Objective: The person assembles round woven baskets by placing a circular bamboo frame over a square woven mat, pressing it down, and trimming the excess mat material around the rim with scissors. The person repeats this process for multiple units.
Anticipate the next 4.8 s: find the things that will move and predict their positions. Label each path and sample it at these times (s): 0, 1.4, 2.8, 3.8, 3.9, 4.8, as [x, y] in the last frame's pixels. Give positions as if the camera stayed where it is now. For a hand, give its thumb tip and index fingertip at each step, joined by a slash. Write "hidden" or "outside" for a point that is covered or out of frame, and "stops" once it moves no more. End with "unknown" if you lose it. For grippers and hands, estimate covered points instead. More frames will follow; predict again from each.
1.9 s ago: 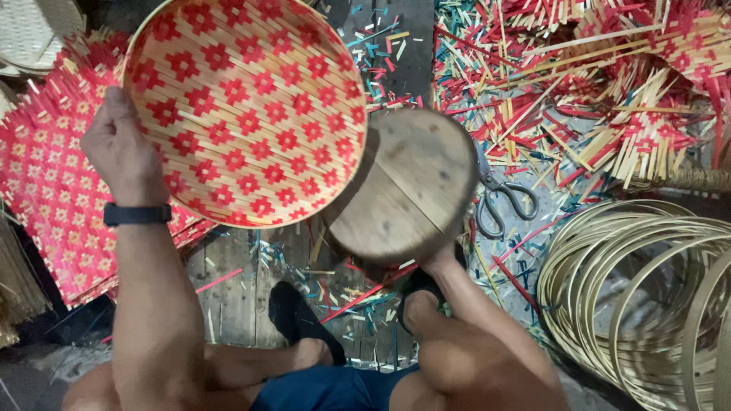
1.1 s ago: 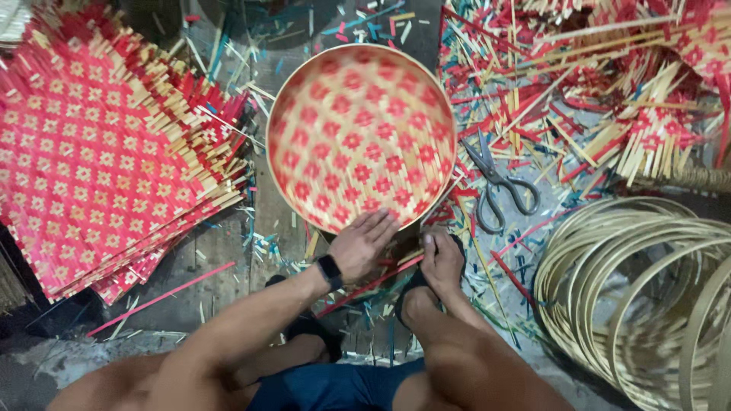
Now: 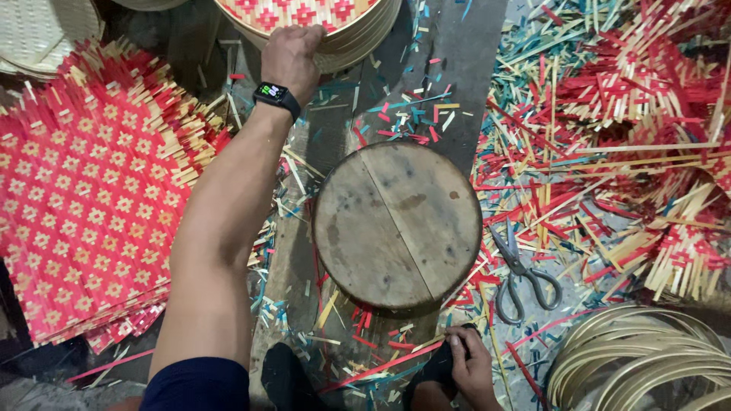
round red woven basket: [299, 0] outside stops
square red woven mat: [97, 200] [97, 200] [115, 226] [260, 203] [376, 245] [420, 228]
left hand: [306, 50]/[317, 38] [233, 219]/[215, 184] [207, 263]/[195, 249] [217, 303]/[212, 281] [322, 332]/[339, 319] [361, 249]/[330, 222]
right hand: [455, 337]/[451, 330] [456, 331]/[453, 324] [453, 327]/[452, 323] [481, 311]/[469, 308] [518, 314]/[500, 305] [465, 273]/[501, 252]

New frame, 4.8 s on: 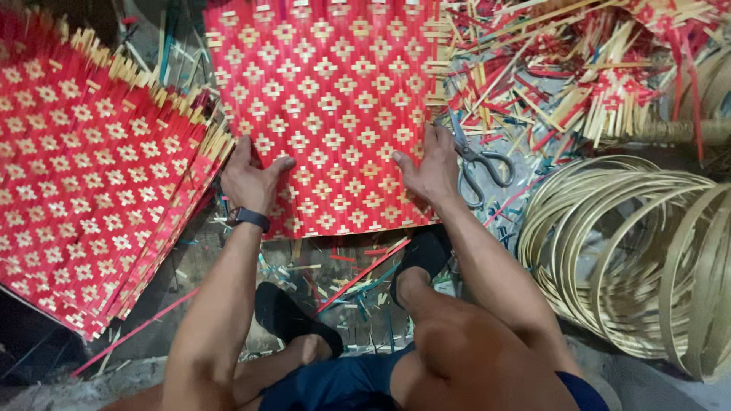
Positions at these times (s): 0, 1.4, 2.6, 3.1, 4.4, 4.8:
square red woven mat: [329, 114] [360, 122] [338, 135] stops
thin bamboo hoop: hidden hidden [698, 135] hidden [491, 338] [500, 403]
thin bamboo hoop: hidden hidden [578, 65] [547, 73] hidden [504, 104]
left hand: [292, 163]/[252, 145] [350, 244]/[360, 177] [436, 125]/[431, 89] [529, 177]/[518, 136] [377, 277]/[441, 289] [394, 311]/[427, 328]
right hand: [398, 158]/[427, 127] [701, 336]/outside outside outside [435, 340]/[481, 284] [417, 337]/[491, 300]

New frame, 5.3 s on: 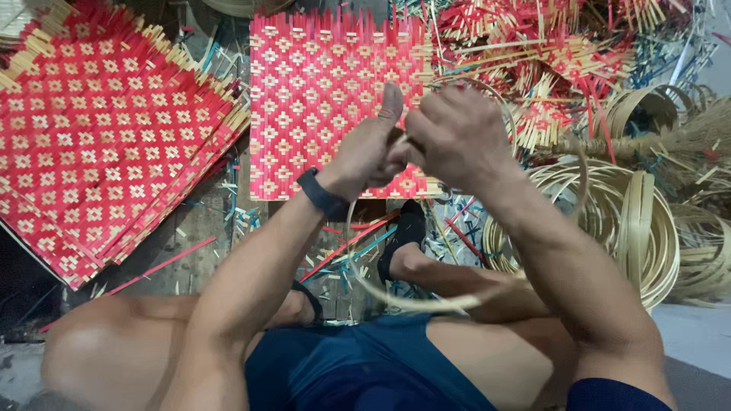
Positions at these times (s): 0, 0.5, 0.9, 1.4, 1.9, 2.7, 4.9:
thin bamboo hoop: [466, 211] [400, 92] [381, 111] [384, 121] [331, 122] [321, 130] [327, 124]
left hand: [382, 93]/[385, 153] [264, 75]/[287, 88] [249, 79]/[257, 110] [254, 98]/[264, 120] [254, 131]/[245, 119] [249, 142]/[243, 132] [322, 58]/[316, 62]
right hand: [394, 143]/[432, 124] [531, 72]/[508, 109] [520, 71]/[502, 104] [507, 75]/[495, 105] [406, 125]/[408, 110] [391, 128]/[394, 125] [343, 77]/[344, 57]

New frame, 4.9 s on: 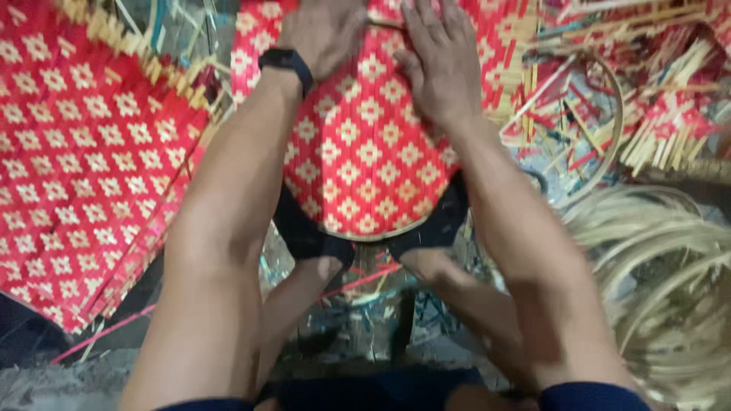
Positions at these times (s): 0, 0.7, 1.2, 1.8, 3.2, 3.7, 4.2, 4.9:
square red woven mat: [371, 126] [391, 118] [389, 115] [350, 128] [379, 154] [389, 178] [394, 135] [430, 153]
thin bamboo hoop: [368, 128] [378, 129] [373, 125] [360, 139] [379, 104] [365, 137] [358, 122] [362, 131]
thin bamboo hoop: [545, 129] [545, 129] [545, 129] [545, 129] [545, 129] [558, 153] [688, 95] [724, 139]
left hand: [369, 10]/[359, 10] [382, 14]/[370, 22] [371, 10]/[351, 17] [267, 64]/[263, 62] [295, 104]/[279, 91] [272, 164]/[268, 159] [271, 125]/[277, 122] [252, 112]/[271, 106]
right hand: [402, 57]/[407, 21] [466, 64]/[458, 95] [478, 64]/[458, 79] [285, 43]/[343, 51] [667, 199]/[679, 194] [514, 225]/[520, 218] [647, 213]/[662, 193] [446, 136]/[458, 143]

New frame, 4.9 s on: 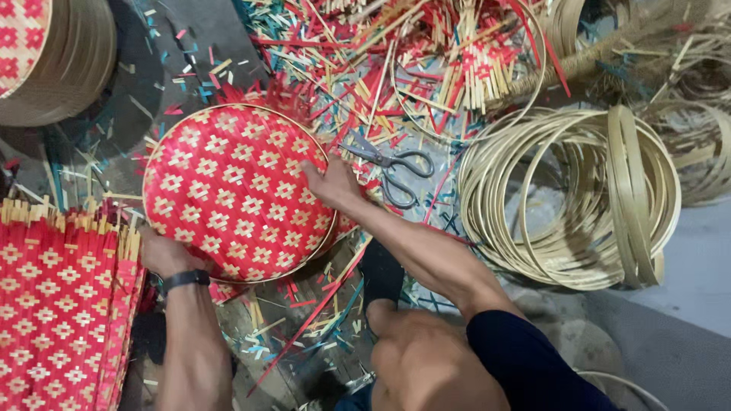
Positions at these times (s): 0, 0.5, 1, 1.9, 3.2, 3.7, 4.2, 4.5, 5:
round wooden mold: hidden [272, 204] [279, 202] [281, 211] [268, 210] [273, 210] [274, 215] [280, 216] [282, 219]
square red woven mat: [240, 192] [269, 200] [273, 198] [286, 210] [268, 212] [270, 217] [270, 221] [277, 224] [271, 220]
metal scissors: [386, 166] [386, 166] [386, 166] [410, 188] [341, 165] [364, 166] [365, 160] [346, 152] [345, 152]
left hand: [141, 223]/[158, 210] [150, 254]/[170, 235] [283, 237]/[230, 244] [336, 200]/[270, 186] [315, 235]/[291, 189] [308, 251]/[310, 208] [294, 247]/[316, 221] [299, 258]/[314, 225] [301, 271]/[315, 237]
right hand: [304, 165]/[326, 163] [362, 168]/[342, 157] [282, 200]/[245, 156] [408, 171]/[417, 155] [359, 175]/[371, 162] [374, 171]/[385, 167] [365, 172]/[379, 158] [356, 165]/[369, 138] [355, 161]/[368, 147]

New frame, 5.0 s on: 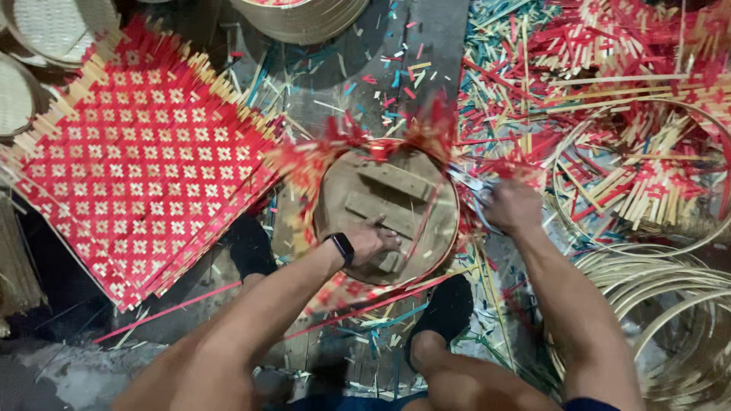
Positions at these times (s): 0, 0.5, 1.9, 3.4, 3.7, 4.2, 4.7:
square red woven mat: [377, 208] [371, 204] [384, 196] [387, 198] stops
metal scissors: [471, 187] [465, 181] [474, 203] [475, 214] [465, 201] [468, 193] [472, 194]
left hand: [376, 265]/[404, 243] [434, 185]/[368, 170] [420, 262]/[418, 198] [429, 257]/[428, 208] [423, 261]/[425, 209] [417, 263]/[429, 218] [401, 264]/[426, 231]
right hand: [479, 201]/[496, 196] [476, 196]/[488, 188] [486, 206]/[498, 197] [474, 235]/[479, 231] [474, 219]/[475, 217] [475, 202]/[483, 203] [488, 196]/[498, 195]

